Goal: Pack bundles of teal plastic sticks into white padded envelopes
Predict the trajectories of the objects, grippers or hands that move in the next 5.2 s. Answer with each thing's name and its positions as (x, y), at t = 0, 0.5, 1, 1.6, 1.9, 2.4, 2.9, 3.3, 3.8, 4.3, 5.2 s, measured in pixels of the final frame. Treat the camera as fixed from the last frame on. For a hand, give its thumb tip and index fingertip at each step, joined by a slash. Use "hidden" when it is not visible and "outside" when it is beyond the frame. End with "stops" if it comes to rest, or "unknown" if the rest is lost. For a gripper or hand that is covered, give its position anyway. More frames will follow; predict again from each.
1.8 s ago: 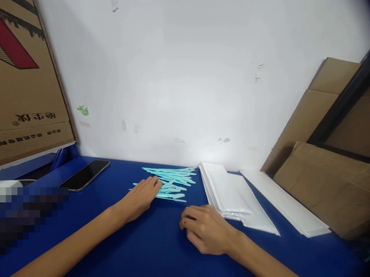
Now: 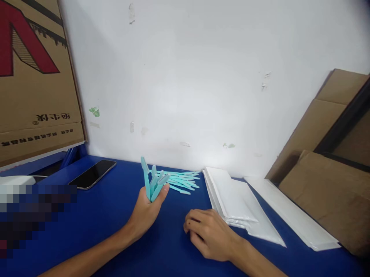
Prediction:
bundle of teal plastic sticks: (153, 188) (156, 188) (157, 196) (158, 189) (157, 198) (156, 191) (158, 196) (160, 188) (164, 190) (159, 189) (157, 197)
white padded envelope: (292, 213) (292, 213) (292, 213) (292, 213) (292, 213) (292, 213) (292, 213) (292, 213) hidden hidden (208, 243)
left hand: (170, 186)/(158, 199) (171, 193)/(172, 197) unknown
right hand: (193, 231)/(186, 235) (154, 193)/(156, 159) (145, 186)/(136, 177) (154, 191)/(146, 167) (158, 183)/(144, 182) (154, 191)/(145, 172) (154, 184)/(152, 181) (237, 153)/(235, 154) unknown

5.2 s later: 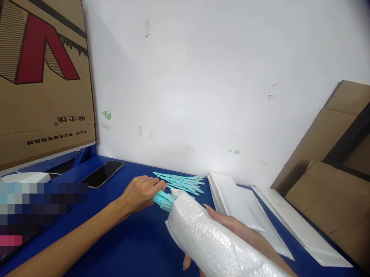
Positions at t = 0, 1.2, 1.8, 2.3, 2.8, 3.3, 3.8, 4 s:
bundle of teal plastic sticks: (164, 200) (164, 206) (165, 196) (203, 158) hidden hidden hidden hidden
white padded envelope: (217, 248) (204, 252) (199, 244) (205, 220) (192, 227) (193, 238) (190, 238) (184, 241)
left hand: (163, 185)/(156, 192) (157, 194)/(166, 191) (156, 187)/(172, 177) (161, 181)/(168, 176) (182, 198)/(190, 191) (185, 205)/(181, 223) (181, 197)/(182, 198) (178, 197)/(179, 198)
right hand: (203, 199)/(184, 255) (190, 227)/(183, 224) (191, 216)/(182, 217) (211, 194)/(200, 188) (197, 203)/(186, 197) (202, 194)/(200, 201) (205, 193)/(197, 194) (203, 196)/(194, 198)

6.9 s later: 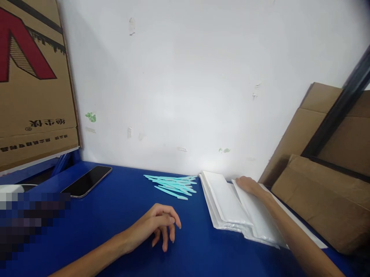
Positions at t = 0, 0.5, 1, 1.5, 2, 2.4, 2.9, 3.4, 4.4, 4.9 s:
left hand: (177, 219)/(181, 228) (179, 222)/(182, 232) (180, 223)/(182, 234) (180, 225)/(183, 235) (181, 224)/(182, 235) (181, 225)/(182, 235) (181, 226)/(182, 235) (175, 215)/(178, 222) (177, 181)/(177, 178) unknown

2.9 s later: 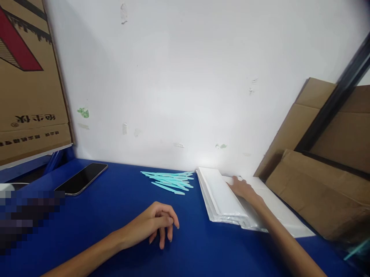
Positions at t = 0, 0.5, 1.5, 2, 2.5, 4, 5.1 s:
bundle of teal plastic sticks: hidden hidden (173, 175) (173, 172) (172, 169) (161, 190) (159, 192)
left hand: (177, 219)/(179, 229) (172, 209)/(175, 216) (174, 177)/(174, 174) unknown
right hand: (230, 185)/(233, 182) (249, 175)/(256, 177) (254, 178)/(255, 176) (250, 180)/(253, 176) (248, 180)/(251, 177) (183, 176)/(175, 174) (187, 190)/(178, 187)

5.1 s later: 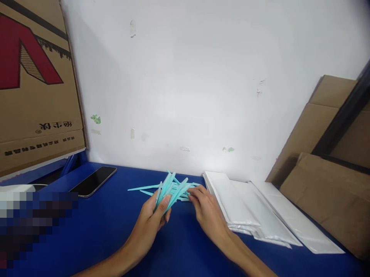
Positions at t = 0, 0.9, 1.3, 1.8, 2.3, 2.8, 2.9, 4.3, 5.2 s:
bundle of teal plastic sticks: (165, 196) (156, 186) (161, 199) (164, 200) (163, 189) (167, 196) (167, 196) (168, 203) (164, 219)
teal plastic stick: hidden (174, 217) (171, 219) (173, 220) (163, 217) (163, 238) (163, 237) hidden hidden
teal plastic stick: hidden hidden hidden hidden (164, 212) (162, 231) (160, 231) hidden hidden
left hand: (171, 195)/(170, 207) (164, 186)/(162, 194) (162, 204)/(162, 204) (166, 203)/(163, 207) (167, 192)/(165, 202) (171, 202)/(168, 209) (171, 202)/(167, 208) (180, 205)/(184, 196) (187, 219)/(178, 228)
right hand: (194, 195)/(185, 192) (187, 205)/(181, 200) (187, 211)/(183, 210) (200, 211)/(185, 202) (182, 216)/(181, 217) (173, 240)/(178, 230) (174, 238)/(178, 230) (181, 220)/(186, 184) (169, 247)/(167, 205)

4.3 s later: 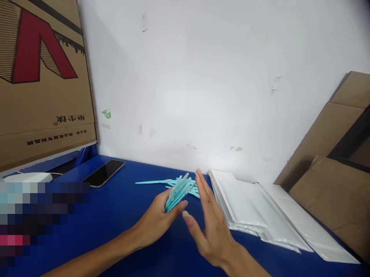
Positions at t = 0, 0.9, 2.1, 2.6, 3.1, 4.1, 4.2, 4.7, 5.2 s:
bundle of teal plastic sticks: (175, 198) (172, 213) (178, 211) (177, 210) (177, 210) (178, 213) (178, 213) (178, 212) (187, 219)
left hand: (188, 201)/(191, 192) (194, 215)/(185, 223) (191, 203)/(187, 228) (188, 198)/(189, 226) (186, 199)/(184, 224) (183, 208)/(183, 231) (183, 209)/(182, 232) (186, 213)/(180, 226) (201, 235)/(185, 240)
right hand: (188, 215)/(196, 180) (177, 239)/(177, 199) (189, 196)/(184, 196) (192, 193)/(185, 188) (191, 195)/(185, 187) (190, 196)/(183, 201) (189, 197)/(182, 200) (189, 197)/(181, 200) (197, 196)/(188, 187)

